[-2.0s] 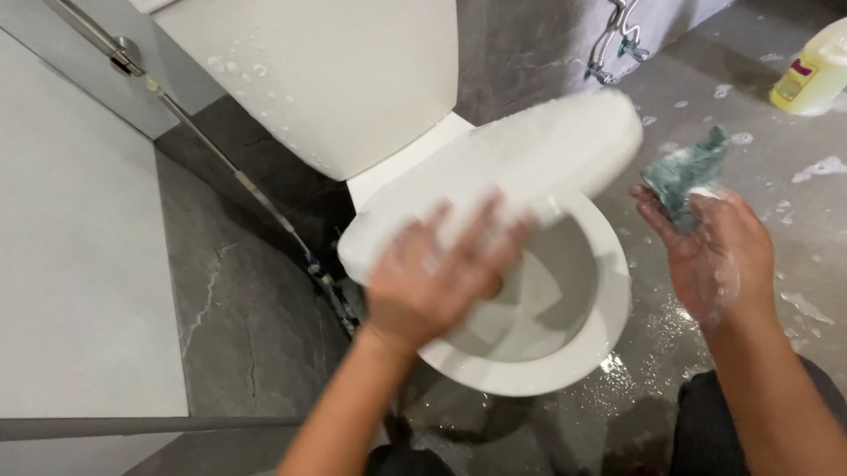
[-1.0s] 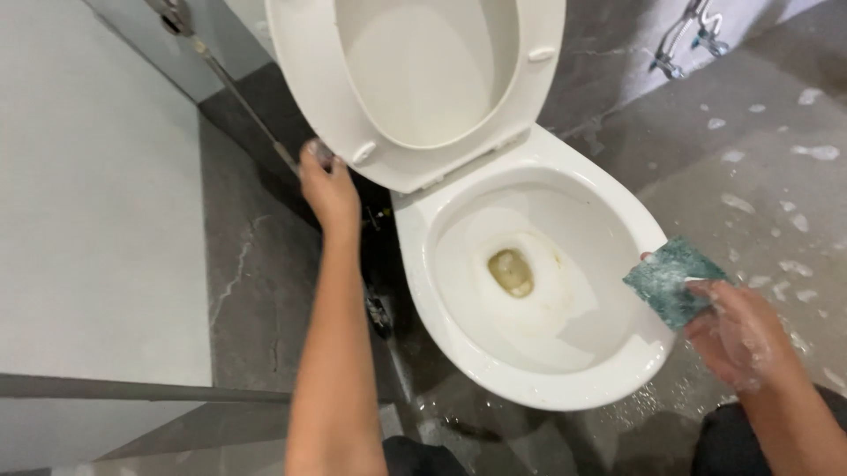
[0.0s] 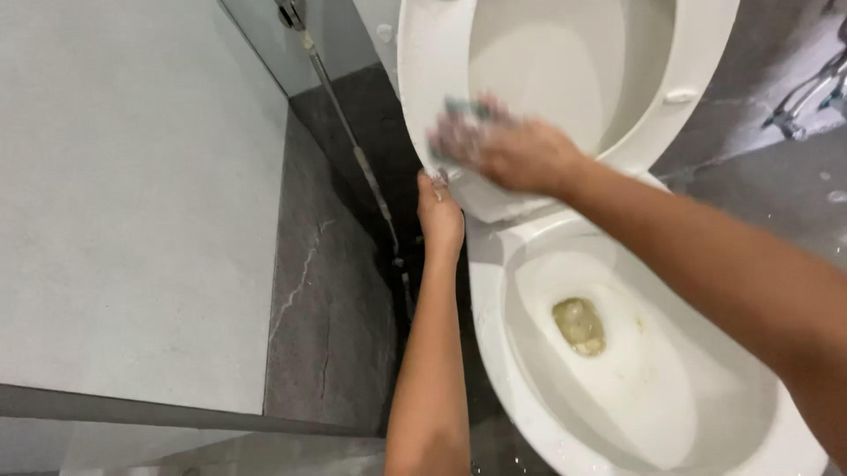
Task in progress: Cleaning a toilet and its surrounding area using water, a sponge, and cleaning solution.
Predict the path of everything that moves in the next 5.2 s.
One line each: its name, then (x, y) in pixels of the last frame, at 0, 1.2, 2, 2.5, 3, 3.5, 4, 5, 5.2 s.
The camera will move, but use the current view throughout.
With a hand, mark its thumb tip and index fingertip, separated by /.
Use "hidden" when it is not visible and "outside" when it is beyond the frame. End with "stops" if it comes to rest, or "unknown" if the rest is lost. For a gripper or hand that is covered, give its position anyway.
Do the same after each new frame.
white toilet seat with lid: (562, 73) (541, 35) (540, 39) (550, 69) (551, 65) (550, 79) (544, 85) (539, 104) (541, 96)
green scouring sponge: (463, 128) outside outside (630, 64) (591, 138) (561, 194) (598, 164) (605, 149) (559, 168)
left hand: (438, 179)/(438, 165) (447, 113)/(368, 59) (454, 117)/(371, 69) (461, 120)/(378, 69) (460, 118)/(378, 67) (455, 119)/(373, 69) (454, 120)/(374, 70) (453, 123)/(368, 74) (455, 127)/(373, 79)
right hand: (475, 148)/(428, 124) outside (675, 26)/outside (627, 0)/outside (636, 53)/outside (536, 216)/(566, 184) (572, 195)/(609, 151) (607, 161)/(595, 158) (579, 179)/(564, 169)

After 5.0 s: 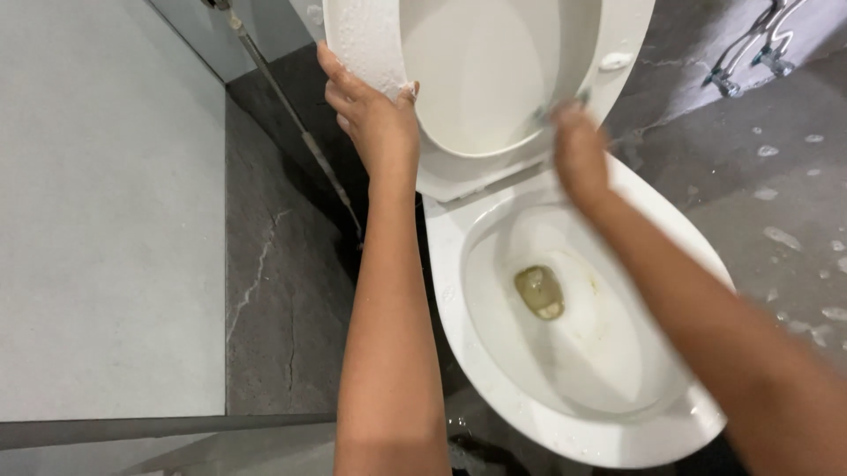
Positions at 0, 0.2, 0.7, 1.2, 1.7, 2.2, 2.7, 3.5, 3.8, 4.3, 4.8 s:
white toilet seat with lid: (492, 66) (494, 58) (501, 74) (500, 62) (505, 61) (503, 106) stops
green scouring sponge: (562, 111) (519, 134) (545, 131) (469, 148) (440, 179) (460, 216) (460, 175) (456, 198) (398, 164) (416, 109) (603, 136)
left hand: (410, 92)/(316, 44) (412, 96)/(322, 49) (417, 94)/(325, 46) (422, 89)/(326, 49) (409, 103)/(315, 65) (373, 271)/(370, 258) (399, 264)/(399, 250) (437, 262)/(433, 248) (423, 292)/(418, 277) (380, 373)/(379, 360) (439, 312)/(422, 294)
right hand: (565, 123)/(553, 121) (540, 143)/(524, 134) (564, 137)/(545, 125) (479, 165)/(478, 153) (457, 193)/(453, 182) (467, 222)/(455, 218) (468, 178)/(457, 176) (459, 198)/(452, 195) (406, 163)/(398, 160) (444, 123)/(442, 121) (607, 146)/(606, 133)

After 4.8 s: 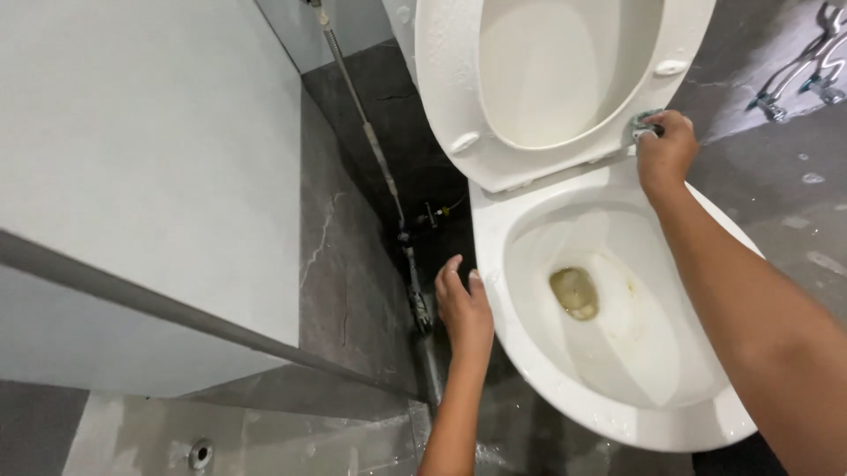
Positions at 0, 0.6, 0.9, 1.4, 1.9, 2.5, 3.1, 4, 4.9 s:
green scouring sponge: (646, 126) (489, 314) (472, 245) (480, 287) (493, 321) (584, 387) (715, 413) (655, 201) (742, 264)
left hand: (478, 274)/(462, 258) (426, 287)/(423, 275) (446, 296)/(444, 284) (446, 285)/(453, 276) (476, 256)/(472, 250) (517, 259)/(475, 239) (513, 255)/(476, 237) (512, 255)/(475, 240) (507, 248)/(470, 237)
right hand: (649, 136)/(649, 123) (502, 305)/(494, 304) (490, 258)/(482, 253) (497, 287)/(497, 288) (512, 343)/(501, 331) (589, 416)/(576, 378) (741, 456)/(713, 417) (670, 212)/(664, 208) (767, 284)/(747, 269)

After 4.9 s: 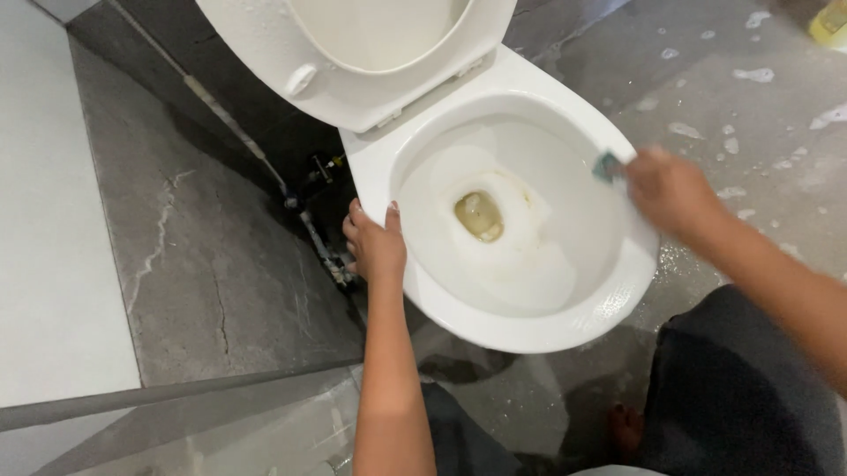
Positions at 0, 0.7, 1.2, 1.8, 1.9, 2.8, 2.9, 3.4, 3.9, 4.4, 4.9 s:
green scouring sponge: (609, 168) (469, 85) (418, 160) (437, 110) (483, 84) (499, 79) (489, 70) (422, 110) (375, 174) (540, 314) (623, 143)
left hand: (392, 206)/(353, 202) (396, 211)/(357, 205) (391, 213)/(356, 206) (390, 204)/(353, 199) (388, 202)/(348, 194) (385, 192)/(344, 187) (385, 190)/(343, 184) (385, 193)/(347, 189) (355, 199)/(347, 187) (398, 225)/(342, 211) (402, 225)/(350, 214)
right hand: (631, 183)/(614, 172) (474, 102)/(469, 100) (433, 162)/(430, 145) (449, 122)/(438, 108) (504, 93)/(492, 79) (495, 105)/(488, 70) (480, 109)/(486, 72) (411, 139)/(412, 118) (383, 207)/(367, 176) (565, 361)/(529, 323) (636, 162)/(630, 159)

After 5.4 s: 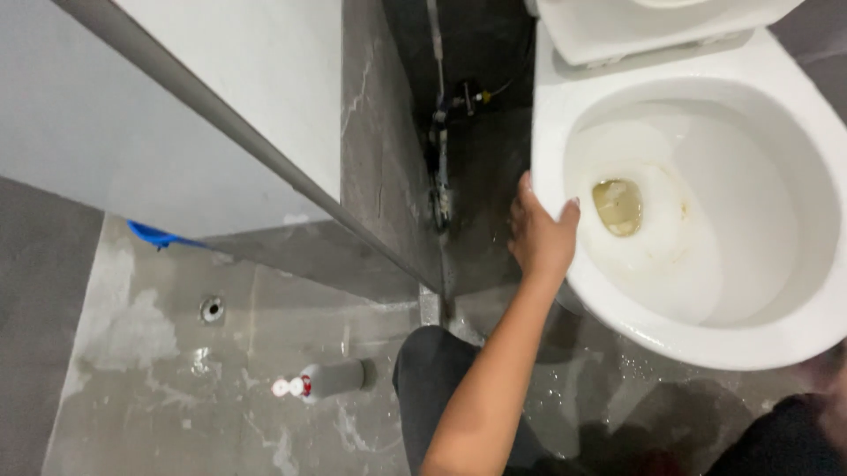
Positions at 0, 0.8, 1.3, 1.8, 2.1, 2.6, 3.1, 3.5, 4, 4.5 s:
green scouring sponge: (737, 247) (576, 347) (575, 328) (547, 328) (673, 334) (736, 353) (743, 374) (730, 285) (846, 121) hidden
left hand: (577, 204)/(523, 173) (560, 201)/(507, 177) (334, 413)/(336, 394) (327, 409)/(312, 396) (480, 333)/(478, 309) (598, 239)/(544, 184) (594, 243)/(548, 185) (573, 248)/(536, 197) outside outside

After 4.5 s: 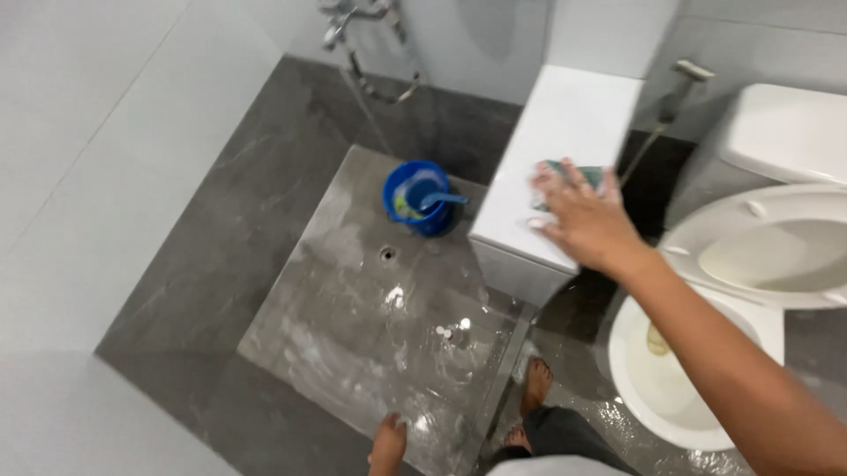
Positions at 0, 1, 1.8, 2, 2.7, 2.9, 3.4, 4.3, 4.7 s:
green scouring sponge: (569, 182) hidden hidden hidden hidden hidden hidden (566, 205) (566, 205)
blue plastic water dipper: (426, 197) (426, 197) (426, 197) (420, 192) (426, 203) (426, 209) (419, 210) (395, 193) (449, 341)
left hand: (399, 422)/(393, 414) (293, 304)/(280, 285) (375, 205)/(379, 199) (391, 205)/(398, 199) (413, 222)/(416, 212) (416, 224)/(420, 216) (413, 235)/(419, 229) (375, 193)/(387, 177) (441, 312)/(448, 308)
right hand: (533, 215)/(533, 166) (395, 181)/(403, 170) (436, 201)/(446, 190) (437, 202)/(443, 190) (416, 203)/(420, 210) (415, 207)/(419, 215) (418, 216)/(421, 222) (389, 198)/(397, 193) (452, 303)/(444, 302)

